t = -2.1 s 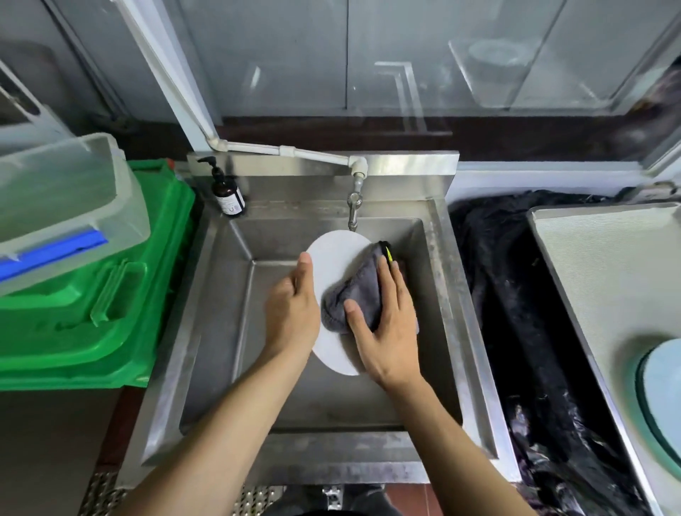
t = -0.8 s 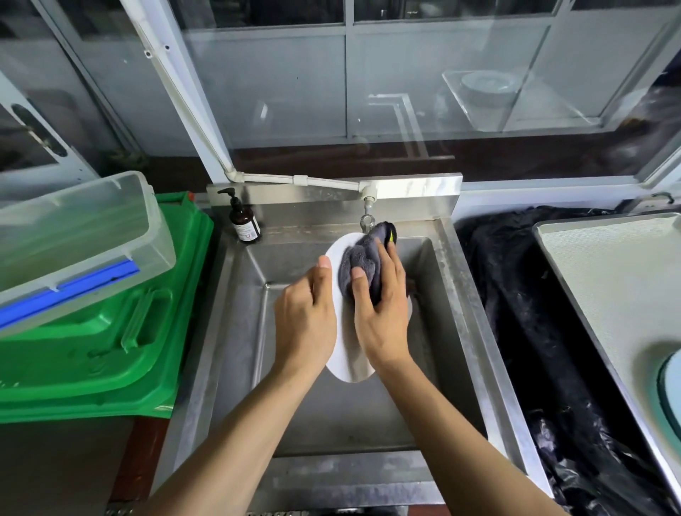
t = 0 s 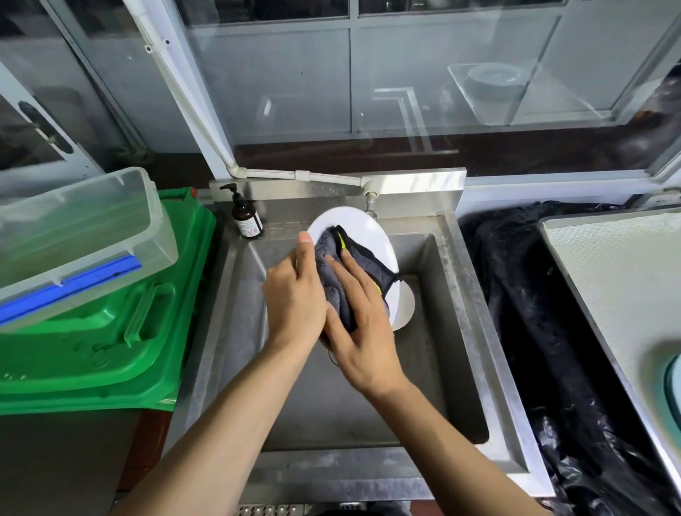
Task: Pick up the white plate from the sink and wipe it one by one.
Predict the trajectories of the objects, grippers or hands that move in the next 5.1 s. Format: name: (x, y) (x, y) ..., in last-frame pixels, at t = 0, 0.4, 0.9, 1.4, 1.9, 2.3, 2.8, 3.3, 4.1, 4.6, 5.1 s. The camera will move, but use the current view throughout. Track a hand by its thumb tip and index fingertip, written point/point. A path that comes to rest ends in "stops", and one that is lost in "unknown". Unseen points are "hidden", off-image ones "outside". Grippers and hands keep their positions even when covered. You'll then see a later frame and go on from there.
white plate: (351, 271) (346, 269) (355, 291) (359, 296) (349, 292) (345, 277) (324, 272) (327, 262) (353, 265) (357, 275) (350, 281)
gray and yellow cloth: (353, 275) (351, 294) (382, 259) (356, 245) (350, 272) (347, 294) (362, 285) (354, 303) (412, 314) (425, 284) (394, 237)
left hand: (296, 233)/(318, 264) (292, 232)/(312, 258) (305, 238)/(310, 297) (302, 233)/(325, 258) (295, 242)/(314, 285) (286, 234)/(306, 264) (265, 221)/(289, 260) (267, 223)/(292, 249) (284, 241)/(308, 248) (302, 232)/(315, 240) (325, 230)/(341, 249)
right hand: (324, 299)/(330, 261) (323, 323)/(327, 284) (376, 262)/(387, 233) (326, 268)/(333, 230) (325, 293)/(328, 258) (316, 315)/(318, 276) (357, 300)/(365, 271) (351, 325)/(343, 296) (408, 276)/(395, 268) (420, 260)/(416, 258) (369, 251)/(375, 211)

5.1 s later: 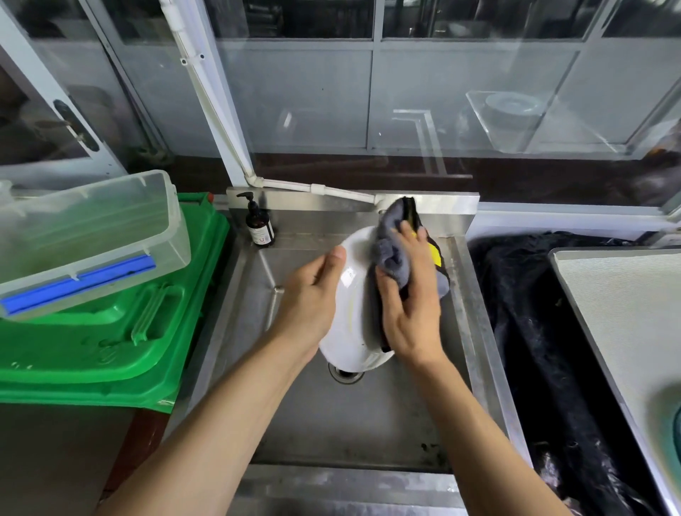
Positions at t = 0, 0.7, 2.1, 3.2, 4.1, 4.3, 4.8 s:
white plate: (360, 299) (357, 307) (343, 294) (357, 314) (348, 284) (349, 299) (351, 298)
gray and yellow cloth: (406, 259) (382, 260) (352, 282) (366, 257) (352, 302) (356, 278) (359, 289)
left hand: (339, 247)/(354, 267) (337, 253)/(354, 271) (304, 238)/(321, 250) (310, 261)/(323, 268) (305, 250)/(324, 266) (307, 250)/(327, 263) (308, 254)/(322, 268)
right hand: (381, 270)/(390, 232) (358, 272)/(362, 241) (329, 318)/(330, 274) (338, 252)/(339, 231) (329, 307)/(331, 270) (335, 268)/(336, 236) (333, 292)/(335, 259)

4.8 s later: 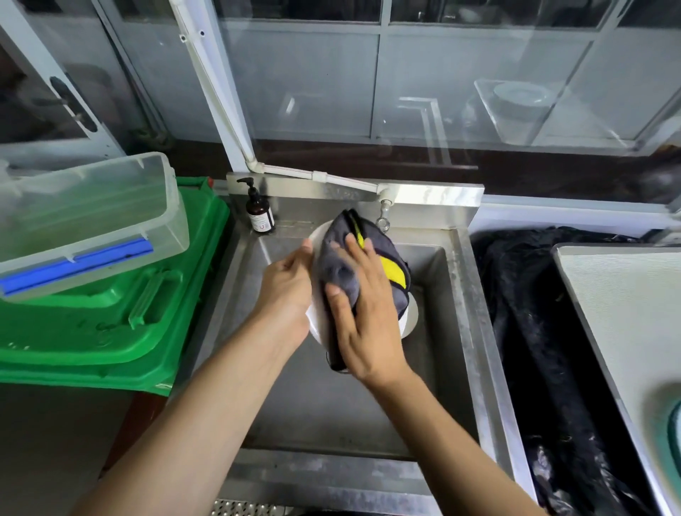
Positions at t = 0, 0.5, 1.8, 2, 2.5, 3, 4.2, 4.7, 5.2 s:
white plate: (351, 287) (347, 282) (386, 340) (398, 338) (431, 337) (397, 331) (586, 340) (639, 326) (641, 325)
gray and yellow cloth: (360, 277) (394, 276) (492, 392) (493, 386) (498, 410) stops
left hand: (308, 242)/(322, 257) (305, 227)/(313, 239) (373, 297)/(380, 310) (390, 302)/(399, 329) (458, 356)/(448, 355) (415, 363)/(416, 339) (559, 315)/(586, 311) (613, 303)/(642, 298) (634, 312)/(656, 301)
right hand: (333, 281)/(336, 247) (390, 272)/(397, 256) (476, 425)/(485, 387) (476, 406)/(488, 379) (465, 326)/(460, 347) (460, 347)/(455, 336) outside/(679, 343) outside outside

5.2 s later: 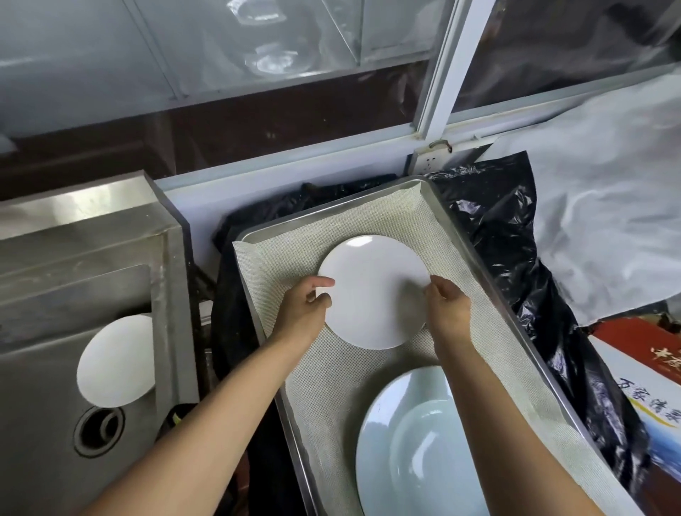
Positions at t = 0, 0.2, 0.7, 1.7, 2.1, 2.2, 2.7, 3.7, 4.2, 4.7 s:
white plate: (117, 361) (117, 361) (117, 361) (117, 361) (117, 361) (117, 361) (117, 361) (50, 406) outside outside
left hand: (325, 301)/(337, 283) (323, 307)/(337, 294) (250, 346)/(263, 330) outside outside outside (65, 392)/(70, 370) (3, 442)/(1, 414) outside outside
right hand: (429, 291)/(419, 289) (417, 295)/(418, 280) (322, 328)/(310, 308) outside (55, 473)/(47, 459) (82, 443)/(76, 428) (161, 365)/(171, 350) (107, 394)/(104, 383) (51, 430)/(70, 414) (29, 473)/(37, 448)

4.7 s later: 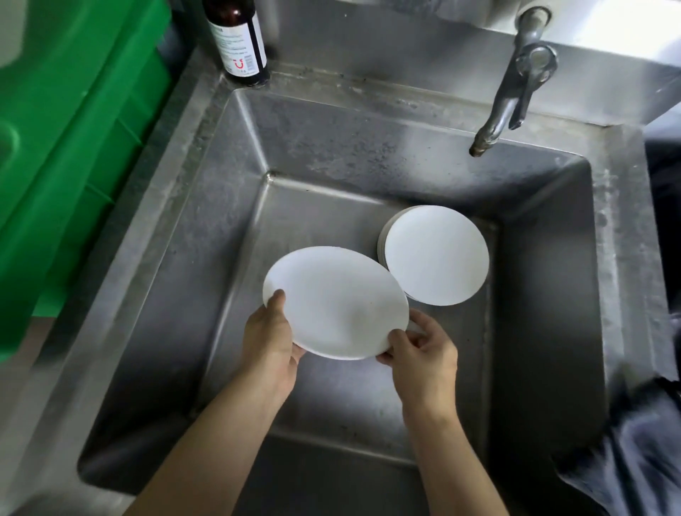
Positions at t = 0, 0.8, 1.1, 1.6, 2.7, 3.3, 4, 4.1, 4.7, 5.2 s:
white plate: (335, 302) (394, 350) (470, 413) (542, 427) hidden hidden hidden hidden hidden hidden
gray and yellow cloth: (633, 455) (633, 455) (619, 436) (595, 399) (437, 291) (437, 181) (516, 186) (508, 194) (435, 190) (401, 221)
left hand: (277, 290)/(289, 293) (304, 279)/(326, 310) (383, 311)/(387, 334) (418, 295)/(419, 302) unknown
right hand: (394, 336)/(402, 312) (529, 420)/(526, 394) (619, 477)/(670, 431) outside unknown

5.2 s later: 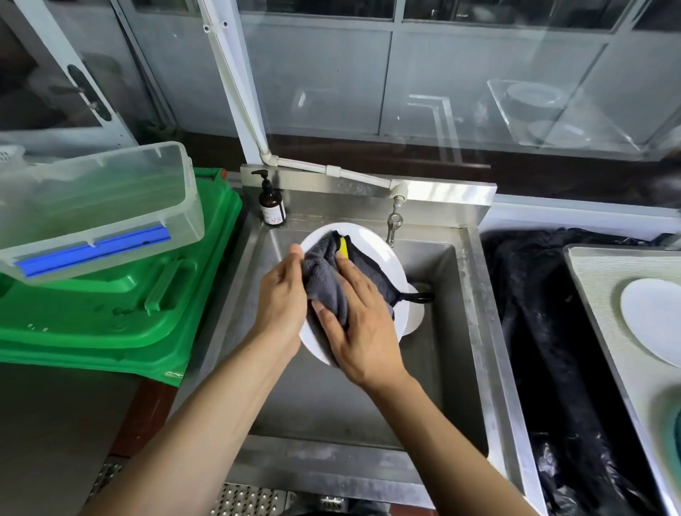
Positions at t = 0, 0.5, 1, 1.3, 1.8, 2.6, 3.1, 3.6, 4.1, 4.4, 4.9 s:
white plate: (352, 295) (341, 285) (341, 273) (347, 282) (346, 268) (338, 276) (334, 272) (342, 270) (351, 267) (353, 282) (353, 300)
gray and yellow cloth: (347, 279) (350, 288) (350, 316) (393, 276) (344, 287) (375, 258) (343, 318) (398, 291) (418, 309) (429, 272) (375, 247)
left hand: (296, 245)/(315, 264) (286, 237)/(304, 257) (282, 223)/(301, 236) (300, 226)/(320, 244) (296, 218)/(314, 233) (277, 223)/(295, 235) (267, 231)/(275, 237) (289, 243)/(298, 253) (286, 233)/(311, 237) (300, 237)/(318, 240) (331, 244)/(344, 248)
right hand: (326, 295)/(338, 260) (327, 302)/(339, 269) (338, 330)/(350, 297) (384, 280)/(407, 251) (318, 302)/(324, 263) (364, 263)/(376, 234) (314, 339)/(329, 302) (374, 285)/(383, 278) (408, 278)/(403, 279) (426, 261)/(422, 250) (371, 253)/(375, 218)

